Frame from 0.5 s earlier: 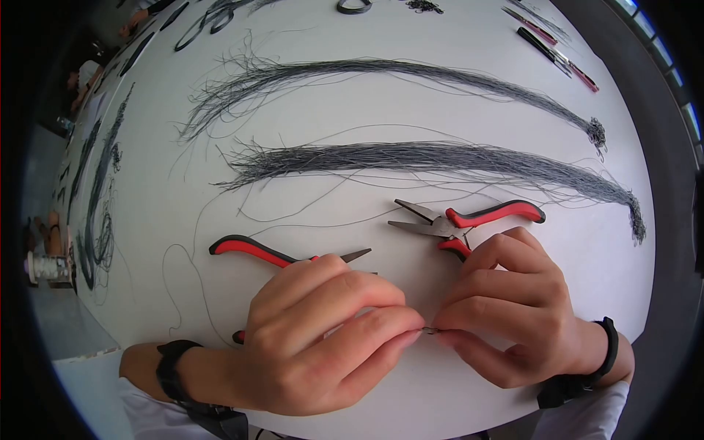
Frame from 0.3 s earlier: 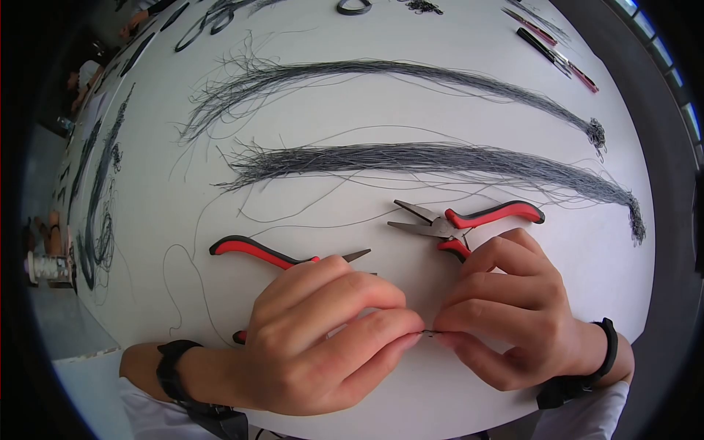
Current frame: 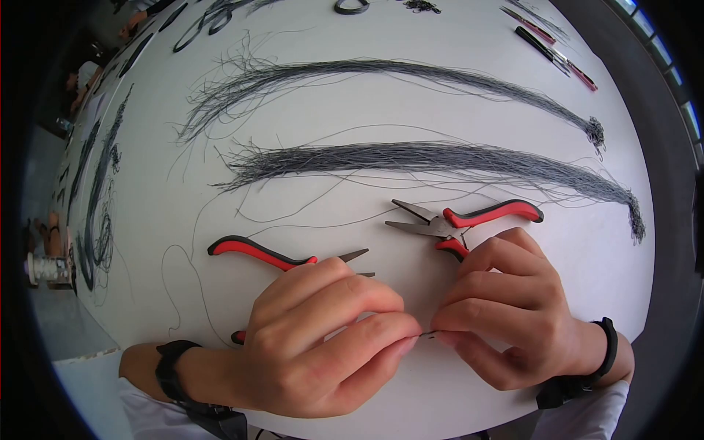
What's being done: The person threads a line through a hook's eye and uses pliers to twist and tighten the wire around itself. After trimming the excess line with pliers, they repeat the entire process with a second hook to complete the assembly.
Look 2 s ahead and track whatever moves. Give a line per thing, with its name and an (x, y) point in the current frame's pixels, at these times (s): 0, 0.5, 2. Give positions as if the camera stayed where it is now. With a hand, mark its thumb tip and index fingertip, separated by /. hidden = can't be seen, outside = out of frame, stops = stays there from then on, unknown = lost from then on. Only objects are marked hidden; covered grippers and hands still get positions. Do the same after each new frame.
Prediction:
left hand: (380, 329)/(402, 328) (384, 337)/(403, 332) (384, 341)/(411, 339)
right hand: (456, 327)/(448, 325) (454, 334)/(452, 333) (462, 342)/(450, 343)

